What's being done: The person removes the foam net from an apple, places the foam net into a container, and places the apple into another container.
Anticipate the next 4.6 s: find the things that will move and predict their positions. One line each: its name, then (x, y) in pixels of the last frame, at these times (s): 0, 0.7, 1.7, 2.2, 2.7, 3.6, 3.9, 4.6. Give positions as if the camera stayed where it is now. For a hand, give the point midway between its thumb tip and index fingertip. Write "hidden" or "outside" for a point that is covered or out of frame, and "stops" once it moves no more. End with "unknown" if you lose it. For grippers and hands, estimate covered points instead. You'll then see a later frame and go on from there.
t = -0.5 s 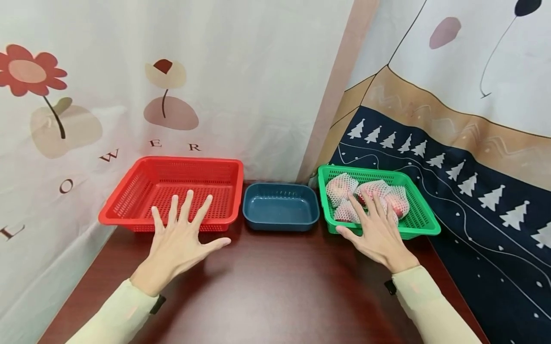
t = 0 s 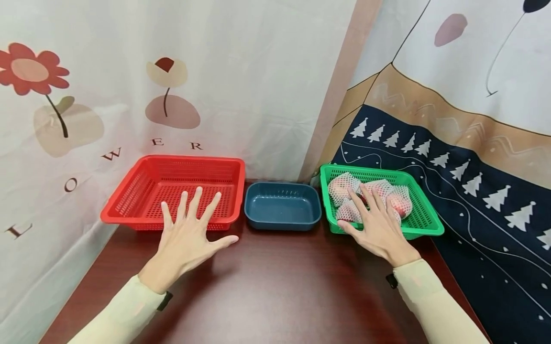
left hand: (219, 215) (238, 214) (260, 214) (272, 215) (280, 215) (303, 214) (308, 215) (319, 213)
right hand: (337, 206) (337, 202) (337, 194) (338, 193) (334, 188) (330, 185) stops

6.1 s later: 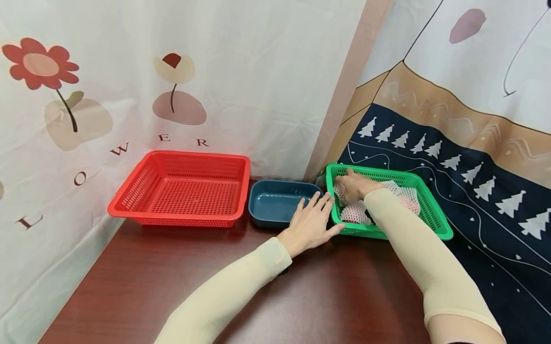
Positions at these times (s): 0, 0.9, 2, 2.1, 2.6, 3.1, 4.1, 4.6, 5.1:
red-yellow apple: (345, 191) (344, 193) (346, 191) (346, 191) (346, 184) (346, 180) (349, 179) (349, 181) (348, 184)
white foam net: (343, 192) (342, 194) (344, 192) (344, 191) (344, 185) (344, 180) (347, 180) (348, 182) (346, 185)
right hand: (333, 190) (335, 189) (335, 191) (336, 191) (335, 184) (335, 178) (339, 176) (340, 179) (339, 182)

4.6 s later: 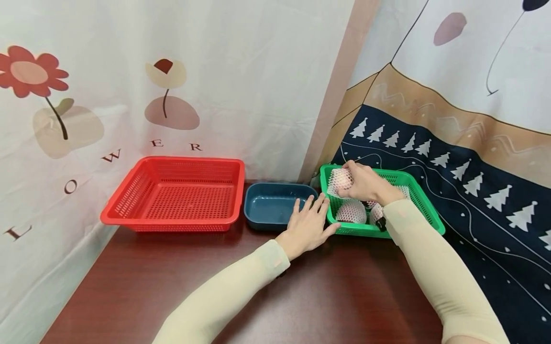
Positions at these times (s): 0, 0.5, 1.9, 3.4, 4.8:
red-yellow apple: (343, 181) (342, 184) (330, 195) (310, 213) (294, 238)
white foam net: (341, 182) (339, 185) (327, 196) (307, 214) (291, 239)
left hand: (327, 211) (323, 211) (303, 215) (276, 218) (258, 232)
right hand: (334, 180) (333, 182) (318, 193) (296, 212) (280, 238)

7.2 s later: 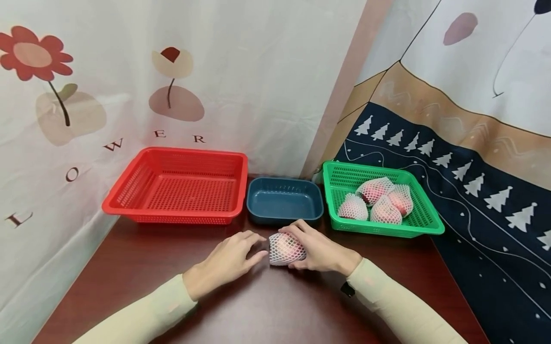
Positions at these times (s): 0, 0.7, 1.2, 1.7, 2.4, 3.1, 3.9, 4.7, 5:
red-yellow apple: (290, 247) (288, 242) (288, 239) (287, 238) (283, 237) (278, 235) (271, 229) (267, 227) (267, 227)
white foam net: (287, 248) (284, 243) (284, 239) (288, 238) (287, 238) (285, 236) (284, 231) (280, 228) (281, 226)
left hand: (257, 248) (258, 243) (264, 236) (271, 240) (272, 240) (275, 239) (270, 232) stops
right hand: (277, 249) (273, 243) (274, 240) (274, 239) (273, 236) (272, 233) (278, 233) (284, 235) (286, 232)

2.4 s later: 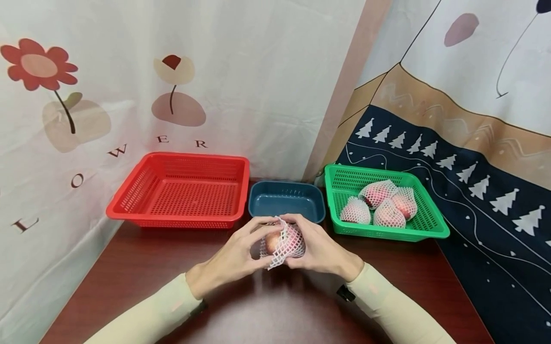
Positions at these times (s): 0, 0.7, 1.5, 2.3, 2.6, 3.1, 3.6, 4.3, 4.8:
red-yellow apple: (283, 241) (278, 238) (272, 233) (268, 231) (268, 230) (268, 230) (267, 227) (261, 225) (259, 228)
white foam net: (288, 242) (286, 239) (284, 235) (280, 231) (281, 230) (285, 228) (289, 228) (291, 225) (294, 218)
left hand: (273, 244) (276, 243) (270, 236) (268, 235) (268, 234) (268, 233) (267, 231) (259, 227) (258, 229)
right hand: (274, 240) (273, 237) (279, 236) (284, 239) (286, 235) (289, 231) (290, 228) (295, 222) (296, 213)

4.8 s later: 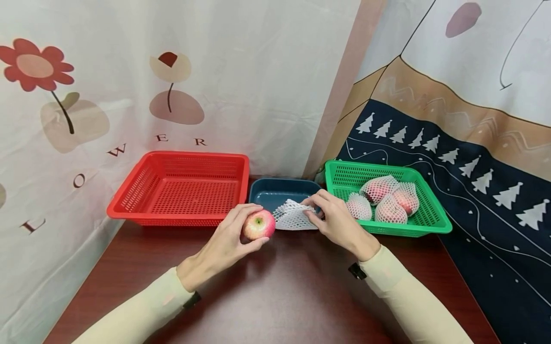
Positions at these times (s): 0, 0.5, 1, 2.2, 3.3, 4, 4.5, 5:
red-yellow apple: (259, 226) (260, 227) (262, 228) (260, 227) (251, 210) (240, 193) (232, 185) (228, 178)
white foam net: (294, 216) (292, 200) (288, 192) (283, 200) (285, 203) stops
left hand: (258, 227) (264, 233) (266, 236) (264, 234) (254, 216) (241, 195) (233, 186) (227, 178)
right hand: (296, 211) (294, 193) (286, 185) (277, 207) (278, 203) (282, 201) (286, 203) (293, 204)

